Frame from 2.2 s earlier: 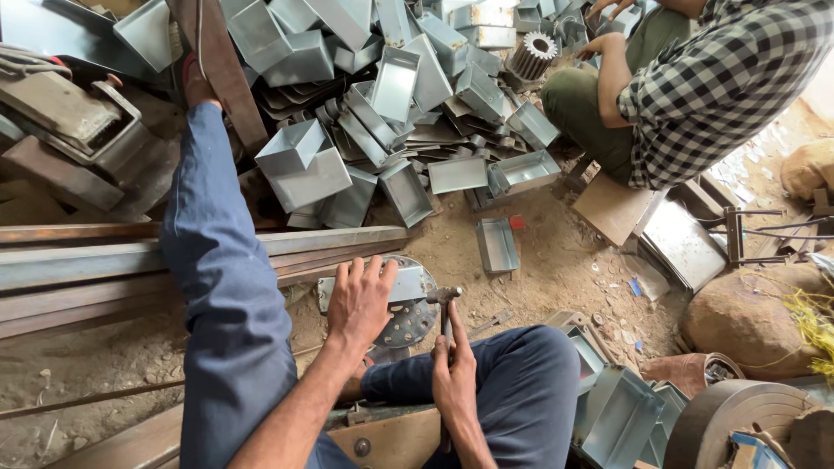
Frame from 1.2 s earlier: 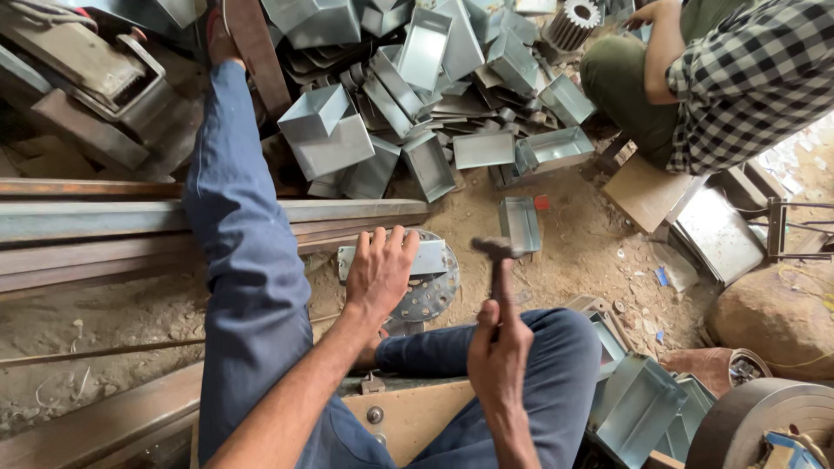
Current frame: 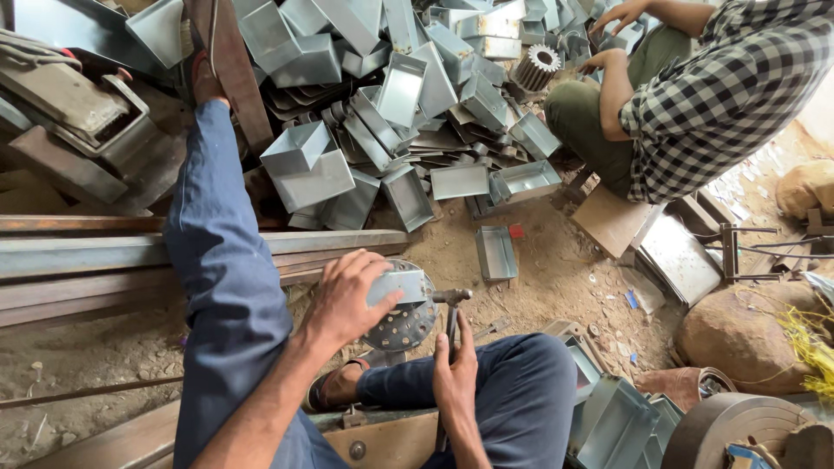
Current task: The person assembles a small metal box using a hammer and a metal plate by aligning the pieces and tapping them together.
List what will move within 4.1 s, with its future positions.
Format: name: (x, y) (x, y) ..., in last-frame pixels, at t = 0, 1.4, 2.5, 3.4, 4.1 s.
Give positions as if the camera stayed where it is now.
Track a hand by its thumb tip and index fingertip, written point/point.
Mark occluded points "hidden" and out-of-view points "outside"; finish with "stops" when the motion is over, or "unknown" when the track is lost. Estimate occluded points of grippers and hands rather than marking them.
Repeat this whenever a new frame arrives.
small sheet-metal box: (388, 285) (396, 290) (405, 297) (391, 309) (409, 297)
ball-peen hammer: (452, 332) (442, 338) (453, 334) (471, 363) (479, 368)
left hand: (402, 295)/(389, 264) (404, 309)/(398, 267) (417, 323)/(390, 238) (410, 319)/(405, 281) (409, 346)/(393, 273)
right hand: (443, 337)/(462, 312) (436, 337)/(443, 321) (449, 332)/(457, 309) (467, 368)/(489, 335) (476, 378)/(489, 340)

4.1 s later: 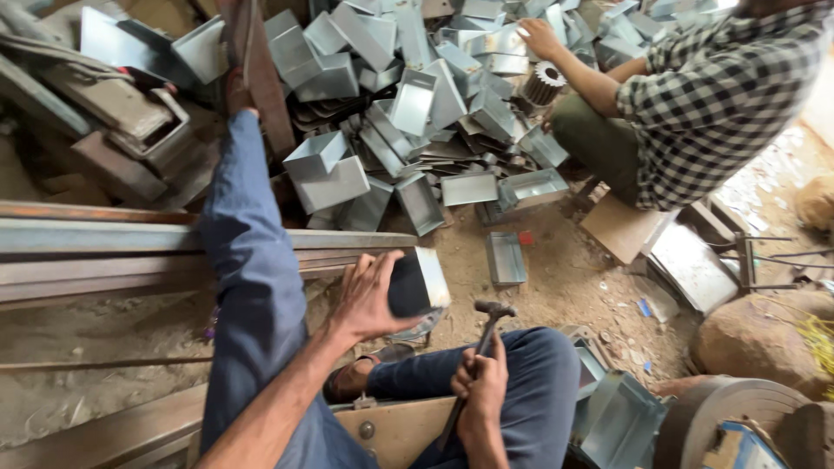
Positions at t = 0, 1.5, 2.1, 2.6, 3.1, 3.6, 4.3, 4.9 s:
small sheet-metal box: (416, 283) (401, 264) (400, 264) (395, 260) (398, 259) (399, 275) (422, 282) (420, 245)
ball-peen hammer: (481, 352) (524, 313) (476, 324) (460, 333) (469, 358) (467, 312) (464, 328) (460, 305)
left hand: (415, 327)/(401, 261) (417, 292)/(379, 243) (415, 291)/(379, 245) (413, 290)/(377, 243) (408, 292)/(402, 253) (400, 297)/(409, 258) (385, 290)/(366, 196) (397, 281)/(449, 222)
right hand: (478, 359)/(491, 327) (514, 318)/(503, 300) (471, 331)/(471, 339) (455, 339)/(456, 352) (485, 339)/(464, 349) (429, 320)/(456, 303) (457, 312)/(456, 307) (463, 299)/(451, 312)

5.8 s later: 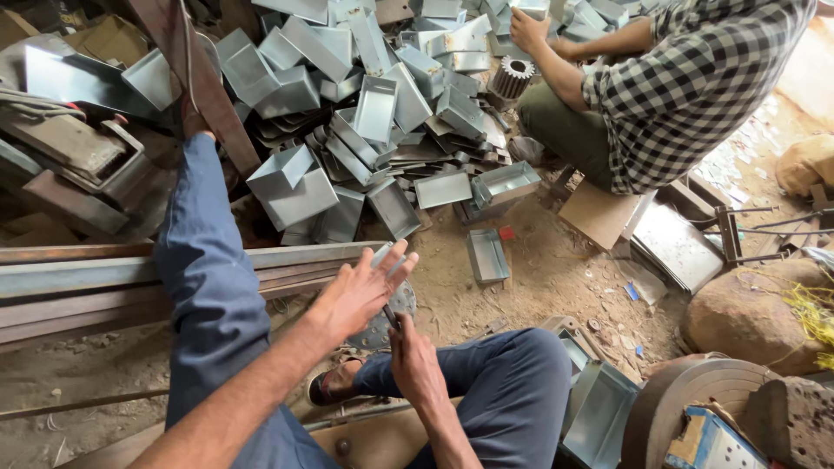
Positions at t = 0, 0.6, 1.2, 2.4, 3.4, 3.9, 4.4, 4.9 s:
small sheet-metal box: (384, 264) (379, 264) (384, 268) (376, 266) (368, 290) (375, 293) (380, 278) (379, 278)
ball-peen hammer: (394, 322) (397, 320) (391, 325) (407, 315) (428, 326) (430, 315) (438, 310) (441, 309)
left hand: (362, 300)/(413, 249) (355, 308)/(408, 252) (363, 303)/(411, 253) (356, 293)/(404, 253) (350, 320)/(362, 248) (360, 290)/(335, 248) (347, 260)/(342, 244) (355, 265)/(341, 246)
right hand: (393, 331)/(397, 316) (399, 331)/(398, 307) (390, 334)/(388, 300) (403, 326)/(403, 291) (407, 310)/(414, 315) (428, 300)/(423, 305) (438, 297)/(432, 294) (435, 300)/(433, 290)

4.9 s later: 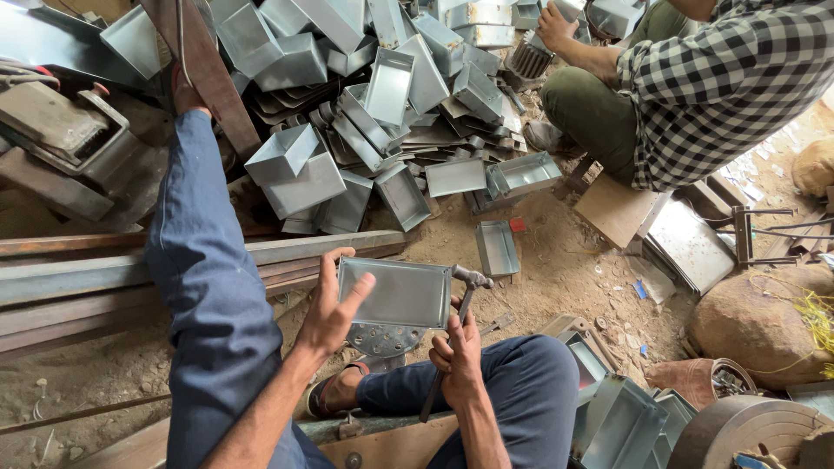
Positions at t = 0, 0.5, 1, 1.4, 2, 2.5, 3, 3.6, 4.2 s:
small sheet-metal box: (395, 292) (426, 315) (408, 311) (405, 315) (406, 313) (407, 314) (407, 314) (405, 319) (399, 327)
ball-peen hammer: (460, 323) (489, 345) (462, 363) (447, 364) stops
left hand: (369, 279)/(351, 252) (430, 346)/(401, 271) (431, 351)/(391, 283) (423, 360)/(386, 275) (421, 359)/(387, 273) (421, 360)/(384, 272) (422, 361)/(385, 273) (427, 374)/(389, 273) (413, 345)/(399, 282)
right hand: (454, 315)/(450, 300) (443, 340)/(480, 317) (464, 352)/(455, 338) (456, 348)/(441, 336) (459, 349)/(444, 337) (458, 348)/(442, 336) stops

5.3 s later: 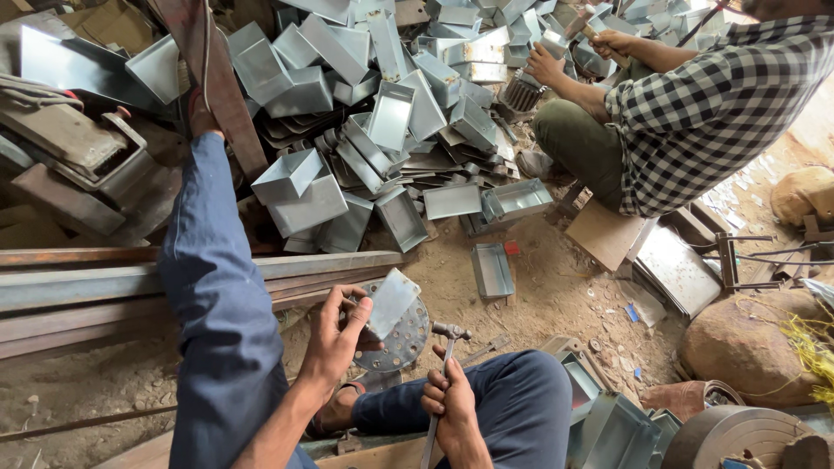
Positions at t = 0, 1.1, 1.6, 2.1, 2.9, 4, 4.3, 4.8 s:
ball-peen hammer: (443, 375) (455, 337) (467, 352) (441, 353) (429, 355) stops
left hand: (368, 300)/(370, 303) (380, 301)/(378, 276) (379, 303)/(377, 280) (389, 307)/(376, 272) stops
right hand: (452, 359)/(435, 348) (453, 343)/(452, 323) (458, 350)/(448, 341) (439, 345)/(431, 339) (423, 349)/(422, 339) (419, 353)/(418, 353) stops

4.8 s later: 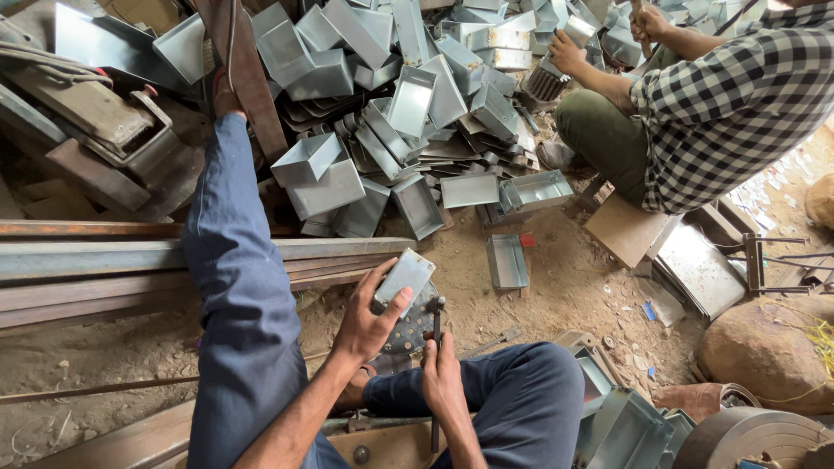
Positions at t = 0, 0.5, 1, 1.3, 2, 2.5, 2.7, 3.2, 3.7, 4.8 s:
small sheet-metal box: (404, 283) (402, 282) (401, 282) (397, 288) (403, 285) (405, 284) (405, 275) (405, 291) (399, 293) (368, 374)
ball-peen hammer: (437, 347) (436, 345) (435, 346) (429, 349) (436, 348) (438, 345) (445, 334) (445, 346) (442, 349) (458, 355)
left hand: (408, 294)/(394, 261) (408, 294)/(393, 260) (404, 292)/(391, 258) (397, 291)/(381, 252) (412, 300)/(392, 264) (412, 294)/(395, 260) (411, 289)/(392, 256) (419, 319)/(394, 266) (409, 317)/(390, 266) (398, 333)/(382, 343)

